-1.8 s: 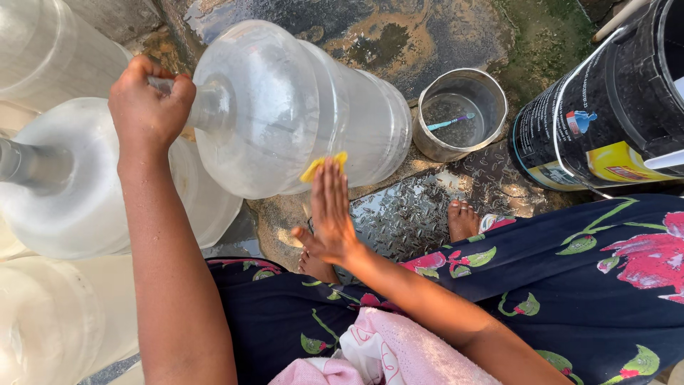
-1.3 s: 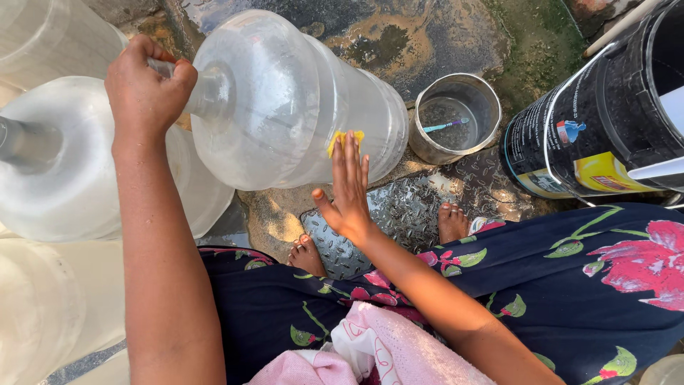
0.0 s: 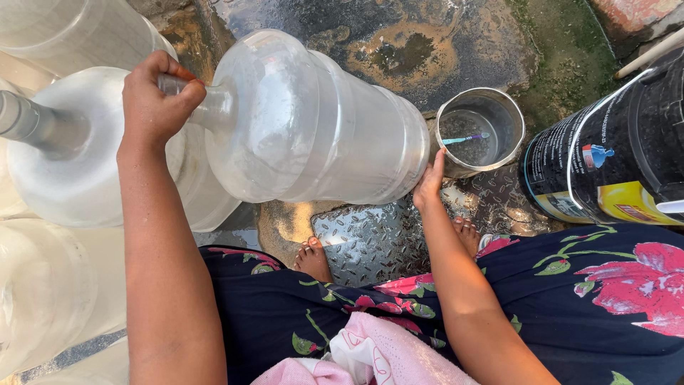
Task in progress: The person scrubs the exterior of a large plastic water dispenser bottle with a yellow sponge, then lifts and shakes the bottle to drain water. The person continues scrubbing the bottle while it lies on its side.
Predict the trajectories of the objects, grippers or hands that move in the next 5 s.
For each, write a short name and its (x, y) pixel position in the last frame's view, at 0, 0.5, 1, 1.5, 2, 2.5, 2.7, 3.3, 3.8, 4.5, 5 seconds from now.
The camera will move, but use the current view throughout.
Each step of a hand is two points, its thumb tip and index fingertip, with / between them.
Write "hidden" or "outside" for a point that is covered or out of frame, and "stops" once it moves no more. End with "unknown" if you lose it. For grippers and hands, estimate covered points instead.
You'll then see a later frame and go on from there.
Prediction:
large clear plastic water bottle: (312, 124) (310, 122) (303, 121) (302, 120) (298, 116) (293, 129) (285, 132) (289, 134) (287, 139) (297, 138) (297, 132)
yellow sponge: (416, 133) (401, 143) (331, 95) (310, 171) (323, 150) (336, 118) (293, 175) (258, 180) (307, 102) (360, 102) (339, 145)
left hand: (194, 89)/(184, 86) (198, 91)/(189, 87) (205, 91)/(192, 89) (213, 86)/(195, 88) (210, 83)/(191, 86) (237, 94)/(217, 88) (226, 92)/(210, 88) (214, 84)/(205, 87) (179, 82)/(172, 86) (203, 88)/(195, 88) (193, 88)/(187, 87)
right hand: (448, 152)/(419, 151) (383, 161)/(404, 138) (319, 150)/(336, 87) (273, 243)/(305, 175) (291, 217)/(329, 151) (305, 178)/(336, 110) (274, 244)/(277, 178) (242, 259)/(238, 184) (302, 162)/(320, 92) (356, 153)/(368, 110) (323, 212)/(340, 150)

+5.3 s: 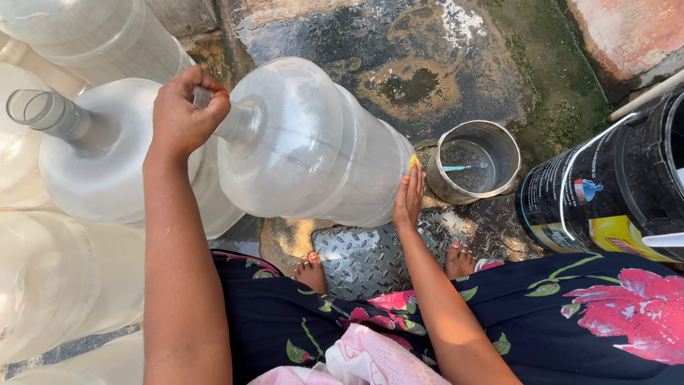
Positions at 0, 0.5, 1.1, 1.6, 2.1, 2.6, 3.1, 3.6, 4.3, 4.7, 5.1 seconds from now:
large clear plastic water bottle: (312, 145) (312, 147) (304, 153) (305, 133) (302, 131) (300, 136) (303, 140) (305, 140) (306, 138) stops
yellow sponge: (414, 164) (364, 157) (369, 164) (372, 169) (381, 168) (393, 149) (340, 192) (357, 157) (310, 195) (363, 163) (372, 173)
left hand: (220, 100)/(217, 95) (217, 105)/(215, 102) (213, 102)/(210, 93) (213, 95)/(210, 87) (215, 87)/(202, 83) (225, 87)/(215, 85) (231, 90)/(220, 85) (230, 89)/(220, 86) (241, 77)/(226, 74) (236, 81)/(225, 77) (227, 86)/(214, 83)
right hand: (405, 175)/(417, 159) (354, 209)/(367, 157) (436, 195)/(405, 201) (363, 202)/(370, 168) (360, 198)/(382, 164) (384, 169)/(395, 144) (303, 250)/(333, 193) (337, 212)/(359, 155) (271, 265)/(305, 201) (332, 211)/(364, 171) (348, 209)/(371, 173)

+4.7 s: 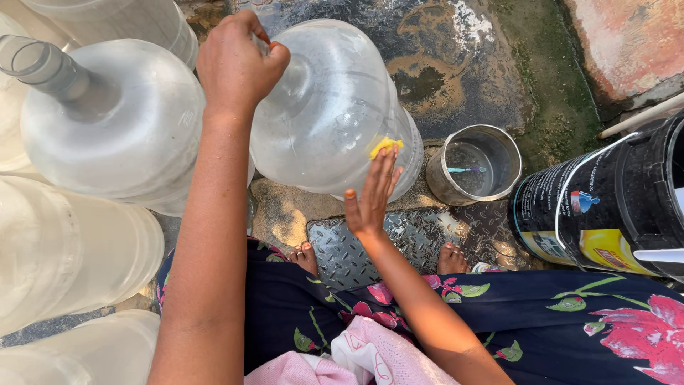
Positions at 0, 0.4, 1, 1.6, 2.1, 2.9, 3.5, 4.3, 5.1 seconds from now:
large clear plastic water bottle: (335, 112) (331, 111) (326, 105) (328, 125) (329, 127) (330, 131) (330, 149) stops
yellow sponge: (386, 148) (392, 159) (416, 162) (394, 155) (362, 145) (387, 166) (384, 161) (381, 152) (380, 116)
left hand: (271, 47)/(260, 42) (260, 52)/(247, 47) (245, 55)/(234, 48) (238, 59)/(206, 58) (232, 71)/(202, 62) (248, 73)/(219, 59) (253, 84)/(236, 71) (249, 79)/(232, 68) (262, 82)/(245, 73)
right hand: (351, 193)/(384, 156) (366, 193)/(389, 160) (439, 160)/(413, 162) (442, 156)/(410, 156) (369, 195)/(373, 150) (361, 204)/(385, 162) (455, 183)/(420, 184) (377, 200)/(385, 150) (383, 138)/(387, 99)

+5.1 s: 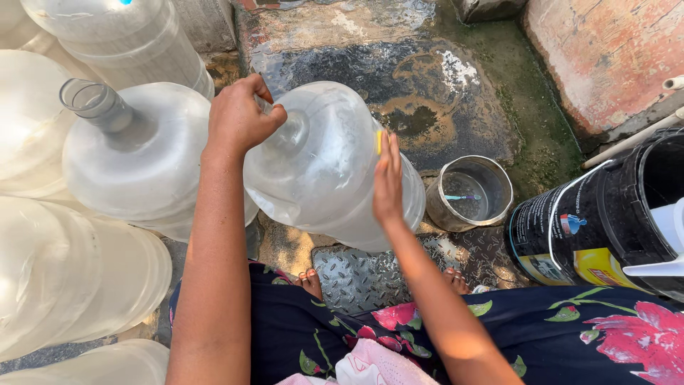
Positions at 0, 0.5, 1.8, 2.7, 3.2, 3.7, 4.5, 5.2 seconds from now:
large clear plastic water bottle: (333, 166) (335, 168) (336, 216) (344, 216) (313, 214) (320, 209) (327, 206) (356, 198)
yellow sponge: (379, 141) (352, 182) hidden (436, 195) (398, 212) (378, 153) (406, 158) (434, 164)
left hand: (278, 112)/(264, 105) (273, 109)/(261, 104) (225, 186)/(211, 195) (256, 149)/(253, 162) (367, 183)/(360, 167) (369, 185)/(361, 163) (368, 180)/(360, 159) (414, 193)/(413, 168)
right hand: (383, 159)/(386, 128) (322, 246)/(349, 180) (429, 187)/(432, 198) (413, 194)/(434, 191) (381, 249)/(399, 213) (407, 147)/(377, 156) (401, 176)/(381, 189) (460, 170)/(432, 162)

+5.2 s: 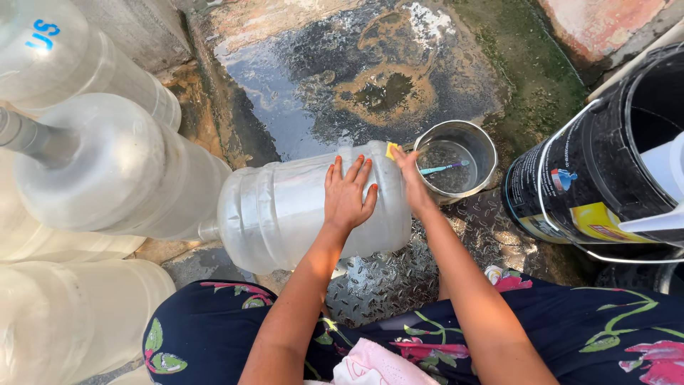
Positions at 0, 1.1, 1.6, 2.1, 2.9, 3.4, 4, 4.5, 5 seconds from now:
large clear plastic water bottle: (312, 207) (310, 201) (313, 212) (307, 216) (307, 221) (318, 217) (317, 220) (318, 218) (319, 214)
yellow sponge: (392, 151) (384, 142) (388, 155) (383, 156) (373, 157) (403, 153) (350, 159) (260, 204) (378, 171)
left hand: (373, 188)/(367, 162) (373, 204)/(364, 180) (366, 198)/(347, 169) (365, 231)/(349, 205) (365, 218)/(360, 194) (264, 222)/(232, 215) (256, 221)/(234, 210) (249, 223)/(235, 210) (249, 220)/(236, 208)
right hand: (416, 155)/(394, 147) (371, 171)/(383, 141) (383, 163)/(392, 149) (399, 143)/(380, 159) (363, 183)/(364, 155) (392, 157)/(409, 141) (328, 190)/(344, 152) (245, 233)/(245, 203) (359, 197)/(380, 162)

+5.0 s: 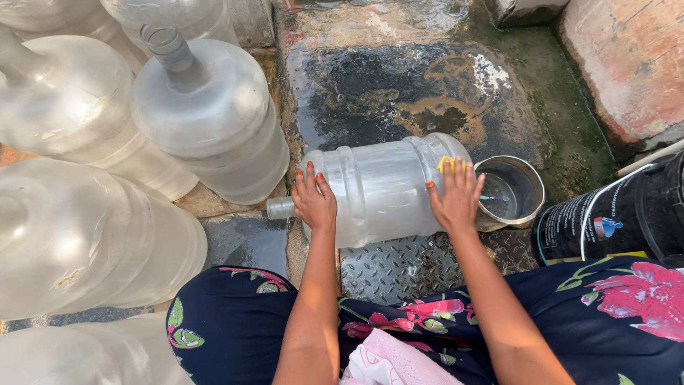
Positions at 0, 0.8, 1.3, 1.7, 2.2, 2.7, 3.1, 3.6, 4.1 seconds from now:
yellow sponge: (449, 165) (442, 182) (469, 185) (479, 186) (372, 194) (395, 147) (332, 170) (440, 171) (429, 180)
left hand: (321, 178)/(310, 165) (325, 172)/(316, 160) (326, 168)/(316, 157) (307, 185)/(290, 187) (312, 176)/(288, 177) (312, 174)/(298, 167) (311, 170)/(300, 163) stops
right hand: (428, 182)/(450, 159) (408, 196)/(440, 176) (438, 199)/(471, 184) (454, 182)/(474, 184) (351, 224)/(363, 191) (375, 144)/(398, 146) (324, 201)/(325, 173) (412, 188)/(441, 164) (398, 204)/(424, 177)

